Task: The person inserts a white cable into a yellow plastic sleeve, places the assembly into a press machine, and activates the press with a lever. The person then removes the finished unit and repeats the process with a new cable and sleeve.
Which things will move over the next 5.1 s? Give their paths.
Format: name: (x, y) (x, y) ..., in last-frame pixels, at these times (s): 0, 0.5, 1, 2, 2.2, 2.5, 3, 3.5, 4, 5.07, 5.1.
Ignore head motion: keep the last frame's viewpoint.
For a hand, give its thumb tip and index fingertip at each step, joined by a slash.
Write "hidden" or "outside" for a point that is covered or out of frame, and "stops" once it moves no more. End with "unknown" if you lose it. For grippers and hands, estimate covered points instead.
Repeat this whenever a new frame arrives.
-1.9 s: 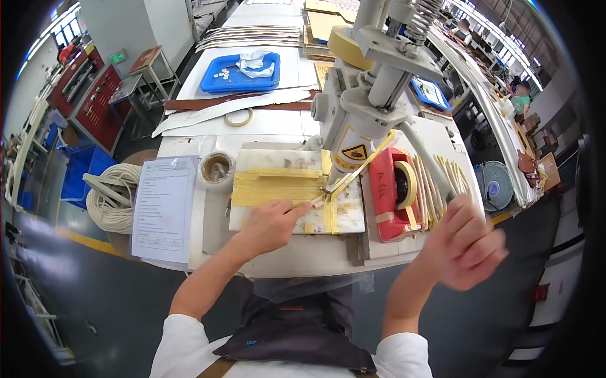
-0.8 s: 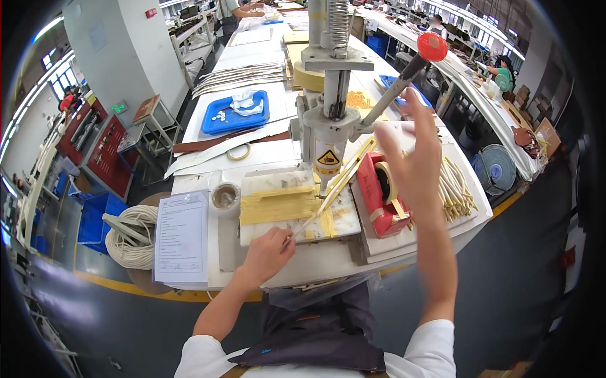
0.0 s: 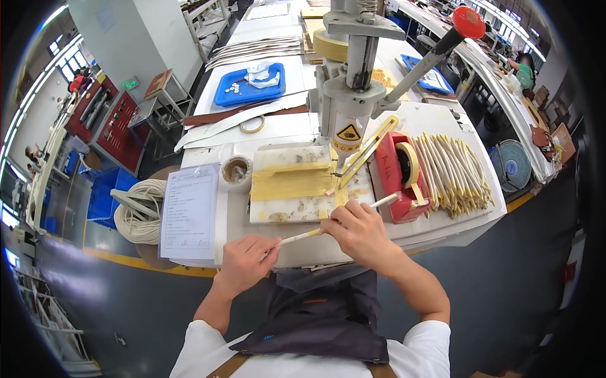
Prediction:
long white cable: (286, 241) (287, 242) (287, 247) (272, 229) (278, 232) (310, 264) (299, 256) (286, 207) (282, 207) (268, 238) (278, 250)
short white cable piece with yellow tips: (365, 211) (372, 221) (377, 241) (466, 167) (463, 168) hidden hidden hidden hidden hidden hidden
left hand: (276, 249)/(277, 242) (278, 248)/(278, 241) (277, 252)/(278, 245) (263, 238)/(271, 237) (268, 241)/(275, 241) (295, 266)/(301, 265) (272, 264)/(274, 258) (250, 216)/(248, 212) (246, 216)/(245, 211) (264, 249)/(265, 247) (276, 259)/(277, 257)
right hand: (334, 231)/(332, 226) (340, 242)/(335, 236) (351, 251)/(344, 248) (472, 179)/(471, 170) (462, 184)/(463, 170) (338, 269)/(335, 256) (339, 248)/(341, 244) (329, 208)/(333, 204) (331, 207)/(334, 203) (417, 194)/(418, 196) (418, 195)/(418, 200)

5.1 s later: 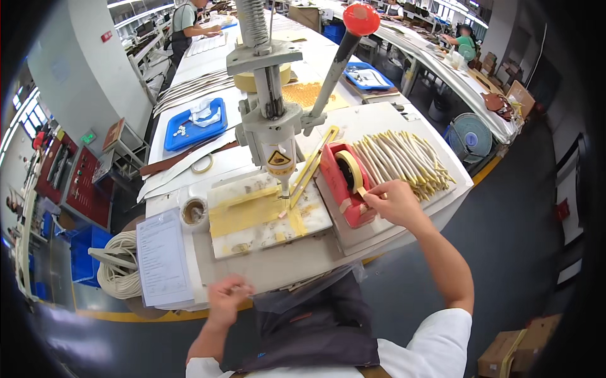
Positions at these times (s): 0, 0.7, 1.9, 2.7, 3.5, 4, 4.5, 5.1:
long white cable: (248, 279) (347, 289) (326, 266) (344, 279) (349, 286) (352, 290) (341, 281) (345, 282)
piece of yellow masking tape: (363, 192) (376, 201) (315, 281) (321, 292) (337, 293) (338, 293) (325, 286) (326, 288)
left hand: (248, 288)/(248, 286) (315, 322)/(322, 322) (309, 284)/(310, 273) (316, 288)/(318, 289) (336, 310)/(335, 306) (337, 308)/(341, 319) (309, 293)/(310, 281) (323, 296)/(321, 296)
right hand: (368, 196)/(371, 201) (379, 193)/(372, 198) (318, 283)/(330, 281) (326, 295)/(338, 285) (338, 286)/(332, 284) (328, 281)/(326, 268) (332, 297)/(325, 286) (335, 286)/(324, 283)

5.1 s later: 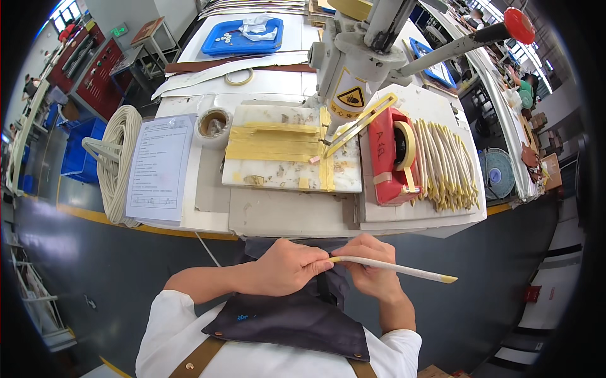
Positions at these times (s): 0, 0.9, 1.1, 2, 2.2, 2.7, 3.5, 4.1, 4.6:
long white cable: (358, 260) (358, 254) (348, 247) (304, 188) (308, 173) (309, 160) (310, 161) stops
piece of yellow masking tape: (335, 259) (337, 256) (330, 259) (312, 185) (323, 167) (320, 156) (322, 154) stops
left hand: (331, 267)/(327, 265) (328, 268)/(327, 260) (325, 266)/(322, 273) (278, 206)/(276, 197) (286, 189)/(285, 180) (290, 174)/(292, 167) (296, 164)/(300, 161) (298, 169)/(305, 162) (299, 169)/(303, 164)
right hand: (343, 259)/(336, 253) (334, 266)/(335, 252) (332, 263)/(327, 254) (341, 161)/(336, 162) (340, 151)/(348, 141) (341, 140)/(346, 134) (341, 140)/(346, 137) (342, 139)/(352, 132) (350, 133)/(362, 111)

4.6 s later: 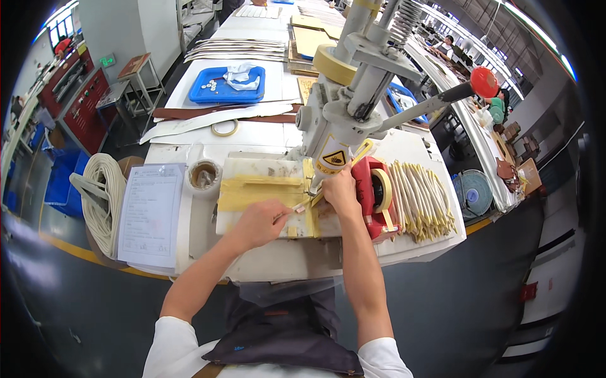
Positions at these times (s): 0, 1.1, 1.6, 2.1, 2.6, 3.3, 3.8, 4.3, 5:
press lever with red knob: (433, 104) (433, 104) (433, 104) (433, 104) (433, 104) (433, 104) (433, 104) (433, 104) (426, 128)
right hand: (330, 180)/(341, 158) (324, 185)/(335, 173) (324, 186)/(334, 174) (327, 184)/(335, 173) (325, 185)/(334, 172) (326, 186)/(332, 166) (319, 195)/(324, 175) (320, 199)/(329, 177) (519, 115)/(502, 141)

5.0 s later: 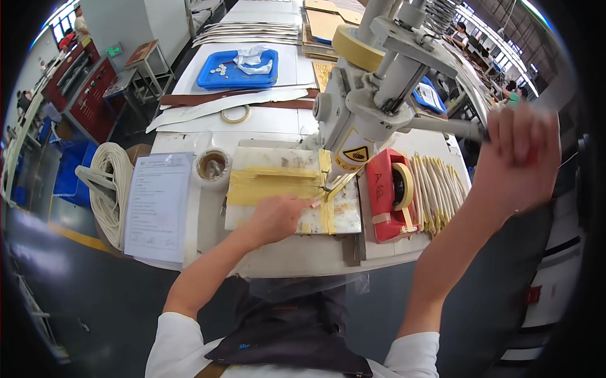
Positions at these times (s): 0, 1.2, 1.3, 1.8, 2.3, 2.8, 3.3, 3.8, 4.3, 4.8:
press lever with red knob: (462, 129) (463, 102) stops
long white cable: (312, 200) (289, 190) (286, 187) (280, 188) (275, 191) (280, 189) (327, 279) (308, 265) (268, 234) (263, 222)
short white cable piece with yellow tips: (354, 174) (354, 163) (347, 158) (357, 168) (461, 233) (451, 203) hidden hidden hidden hidden
left hand: (298, 211)/(314, 202) (289, 200)/(290, 179) (284, 200)/(284, 181) (286, 197)/(283, 174) (282, 194)/(280, 174) (285, 193)/(282, 172) (325, 284)/(326, 270) (268, 279)/(266, 267) (227, 242)/(224, 235) (222, 228)/(223, 222)
right hand: (554, 124)/(537, 151) (332, 195)/(328, 179) (323, 193)/(320, 181) (335, 201)/(336, 195) (456, 248)/(464, 249) (452, 207)/(453, 207) (324, 292)/(322, 276) (349, 255)/(346, 246) (311, 239)/(311, 231) (311, 225)/(313, 219)

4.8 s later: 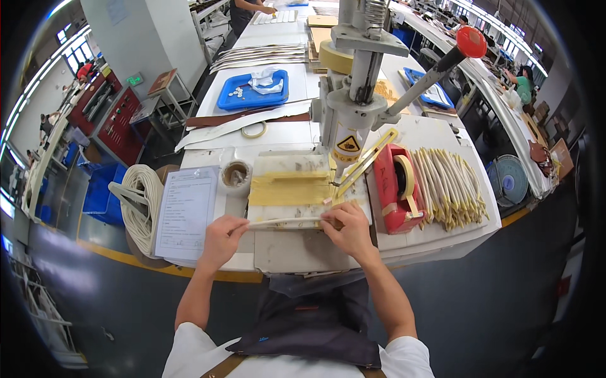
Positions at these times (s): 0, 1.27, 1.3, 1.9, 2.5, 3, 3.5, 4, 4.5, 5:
long white cable: (281, 221) (281, 223) (280, 224) (282, 214) (279, 211) (281, 211) (280, 209) (279, 210) (270, 214) (334, 280)
left hand: (245, 228)/(245, 223) (243, 235)/(244, 232) (244, 235)/(245, 233) (247, 226)/(247, 220) (241, 221)/(242, 216) (242, 220)/(242, 214) (241, 217)/(241, 214) (241, 218)/(241, 215) (236, 229)/(237, 227) (313, 297)/(316, 299)
right hand: (326, 223)/(327, 216) (327, 224)/(330, 221) (327, 225)/(330, 222) (329, 217)/(331, 211) (326, 215)/(327, 211) (328, 215)/(329, 211) (327, 216)/(327, 211) (327, 215)/(327, 210) (374, 225)/(383, 200) (410, 204)/(408, 211)

